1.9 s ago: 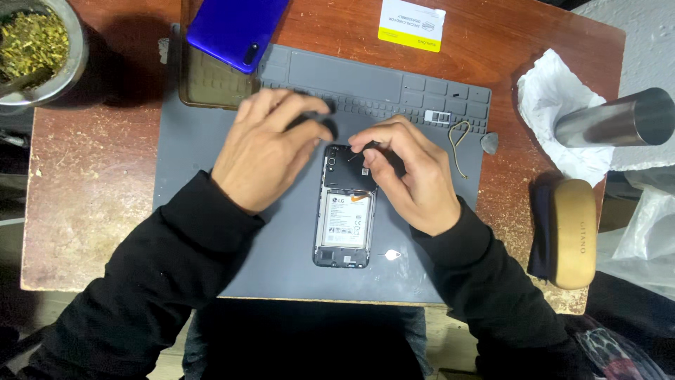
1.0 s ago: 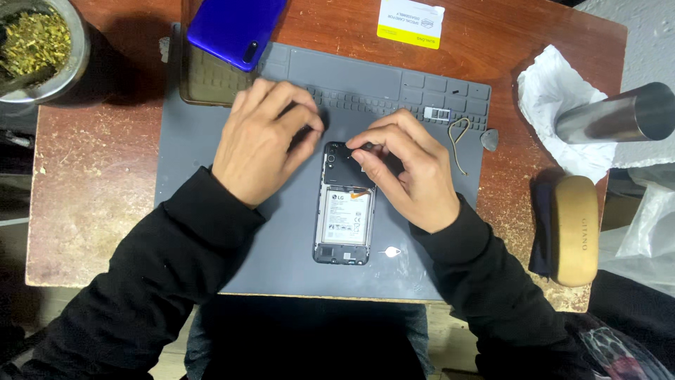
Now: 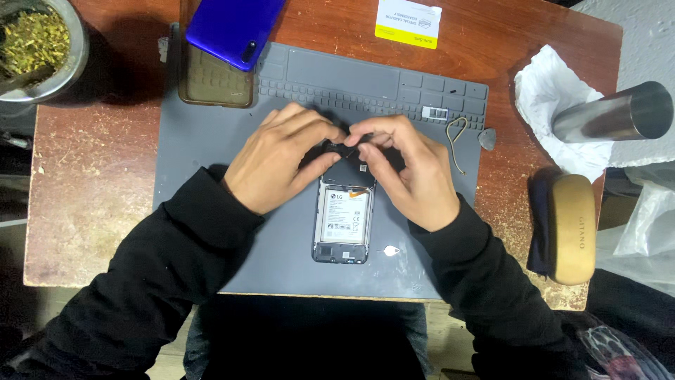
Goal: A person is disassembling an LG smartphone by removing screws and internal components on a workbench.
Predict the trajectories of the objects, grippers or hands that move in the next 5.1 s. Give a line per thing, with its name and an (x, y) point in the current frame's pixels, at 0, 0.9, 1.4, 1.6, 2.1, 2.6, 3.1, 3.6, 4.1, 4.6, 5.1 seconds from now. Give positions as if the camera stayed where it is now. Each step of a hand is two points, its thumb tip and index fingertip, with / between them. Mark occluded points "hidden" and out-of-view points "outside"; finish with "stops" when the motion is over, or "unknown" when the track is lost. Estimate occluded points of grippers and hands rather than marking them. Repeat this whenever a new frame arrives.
small black precision screwdriver: (362, 140) (363, 144) (425, 135) (415, 147) (410, 140) (407, 136) (400, 140) (403, 134) (395, 148) (401, 137) (396, 140)
left hand: (340, 156)/(338, 141) (345, 177)/(342, 144) (350, 186)/(354, 146) stops
right hand: (362, 144)/(356, 130) (371, 144)/(349, 133) (415, 138)/(395, 138) (412, 148)/(391, 149) (408, 141)/(389, 143) (405, 140)/(389, 121) (388, 145)/(376, 126) (405, 134)/(384, 116) (382, 147)/(375, 138) (387, 141)/(376, 123) (403, 138)/(379, 131)

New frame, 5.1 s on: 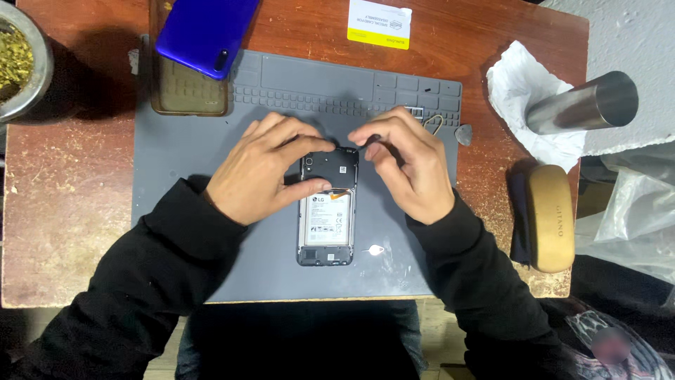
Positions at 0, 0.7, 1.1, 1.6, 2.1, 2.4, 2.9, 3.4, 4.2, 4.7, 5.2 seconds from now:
small black precision screwdriver: (371, 140) (372, 143) (374, 142) (382, 138) (393, 133) (398, 130) (382, 139) (384, 143) (378, 156) (373, 154) (371, 165)
left hand: (329, 188)/(331, 149) (343, 154)/(338, 142) (348, 153)/(340, 147) (352, 151)/(342, 136) (355, 150)/(341, 142) (331, 134)/(324, 130) (267, 92)/(258, 96) (274, 86)/(262, 97) (348, 155)/(347, 139) (344, 160)/(346, 147) (344, 161)/(341, 150)
right hand: (378, 138)/(354, 132) (364, 147)/(355, 133) (369, 143)/(359, 126) (377, 139)/(366, 122) (402, 124)/(392, 111) (407, 124)/(397, 111) (386, 132)/(379, 124) (390, 135)/(380, 128) (378, 148)/(371, 139) (375, 147)/(368, 139) (363, 165)/(354, 161)

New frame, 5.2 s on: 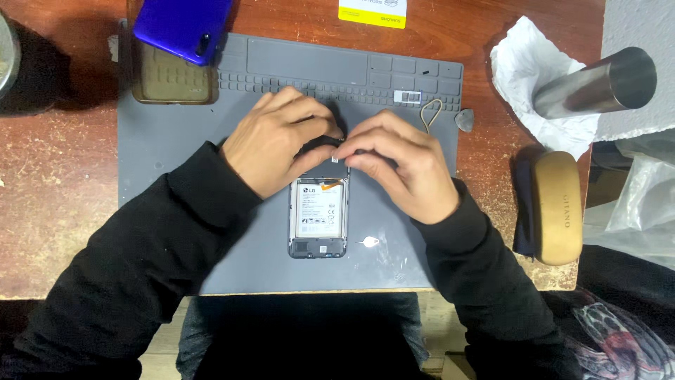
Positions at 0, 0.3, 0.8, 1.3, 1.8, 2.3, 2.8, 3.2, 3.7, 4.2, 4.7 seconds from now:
small black precision screwdriver: (359, 154) (361, 148) (356, 145) (357, 147) (358, 151) (359, 143) (358, 140) (365, 138) (364, 145) (364, 150) (375, 155)
left hand: (335, 150)/(332, 138) (335, 149)/(329, 137) (333, 149)/(334, 137) (332, 150)/(333, 135) (334, 151)/(332, 138) (335, 149)/(333, 137) (333, 149)/(331, 139) (334, 148)/(330, 139) (335, 154)/(336, 138) (340, 155)/(347, 138) (346, 153)/(335, 139)
right hand: (350, 155)/(341, 150) (360, 152)/(339, 139) (360, 145)/(336, 121) (364, 142)/(341, 130) (346, 154)/(340, 150) (355, 146)/(334, 126) (360, 143)/(335, 122) (365, 139)/(342, 118) (366, 142)/(341, 134) (353, 152)/(341, 133) (382, 142)/(356, 134)

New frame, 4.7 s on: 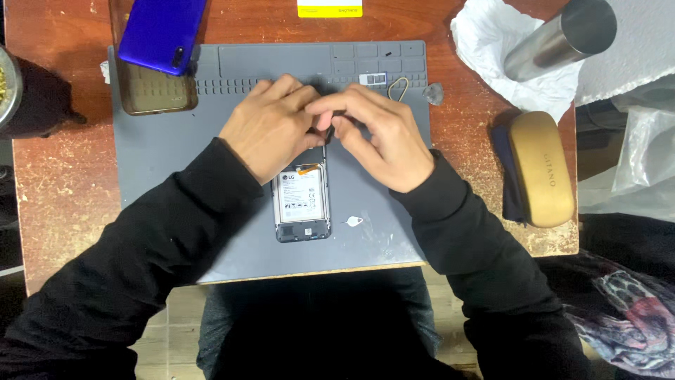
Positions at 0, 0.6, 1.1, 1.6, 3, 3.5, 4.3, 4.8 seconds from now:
small black precision screwdriver: (331, 129) (337, 127) (336, 118) (360, 96) (363, 97) (349, 107) (328, 130) (323, 140)
left hand: (323, 139)/(311, 128) (321, 138)/(309, 122) (315, 128)/(303, 124) (327, 137)/(317, 125) (327, 120)/(320, 128) (226, 90)/(225, 96) (311, 146)/(311, 118) (311, 156)/(312, 126)
right hand: (336, 116)/(309, 112) (345, 110)/(319, 103) (344, 110)/(317, 102) (370, 88)/(347, 82) (377, 89)/(353, 80) (354, 101)/(333, 98) (317, 137)/(321, 129) (312, 145)/(318, 140)

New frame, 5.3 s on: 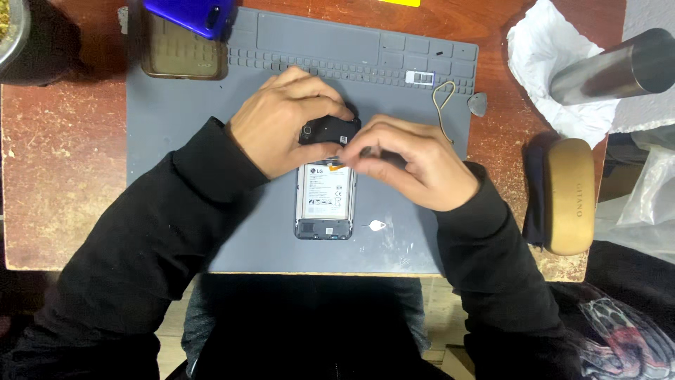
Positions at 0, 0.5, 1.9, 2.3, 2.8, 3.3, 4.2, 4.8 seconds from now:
left hand: (343, 148)/(348, 121) (344, 146)/(349, 120) (347, 149)/(349, 119) (341, 150)/(350, 119) (343, 149)/(349, 121) (341, 147)/(349, 118) (338, 150)/(345, 118) (334, 163)/(342, 120)
right hand: (359, 156)/(345, 157) (367, 153)/(343, 146) (367, 157)/(339, 148) (354, 165)/(346, 159) (363, 148)/(348, 153) (363, 164)/(339, 152) (356, 169)/(335, 154) (360, 159)/(338, 145)

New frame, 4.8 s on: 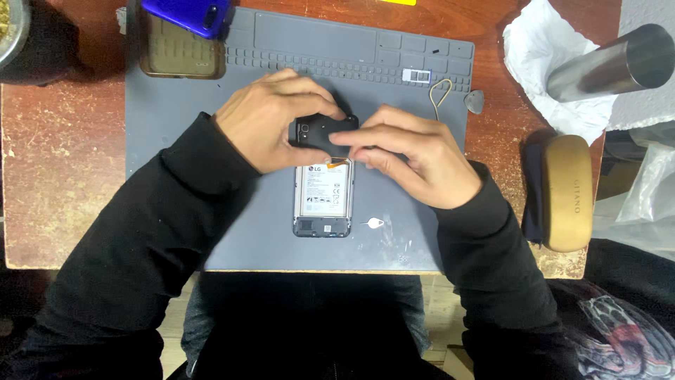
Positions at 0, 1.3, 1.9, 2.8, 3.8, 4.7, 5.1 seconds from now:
small black precision screwdriver: (365, 149) (359, 158) (361, 151) (361, 153) (369, 143) (378, 143) (375, 146)
left hand: (332, 161)/(339, 118) (329, 161)/(338, 119) (328, 161)/(339, 119) (328, 161)/(338, 121) (342, 156)/(337, 137) (353, 150)/(343, 148) (351, 147)/(345, 141)
right hand: (356, 156)/(335, 141) (353, 166)/(334, 161) (354, 162)/(338, 153) (361, 153)/(336, 154) (379, 141)/(341, 122) (396, 137)/(358, 128) (398, 134)/(362, 126)

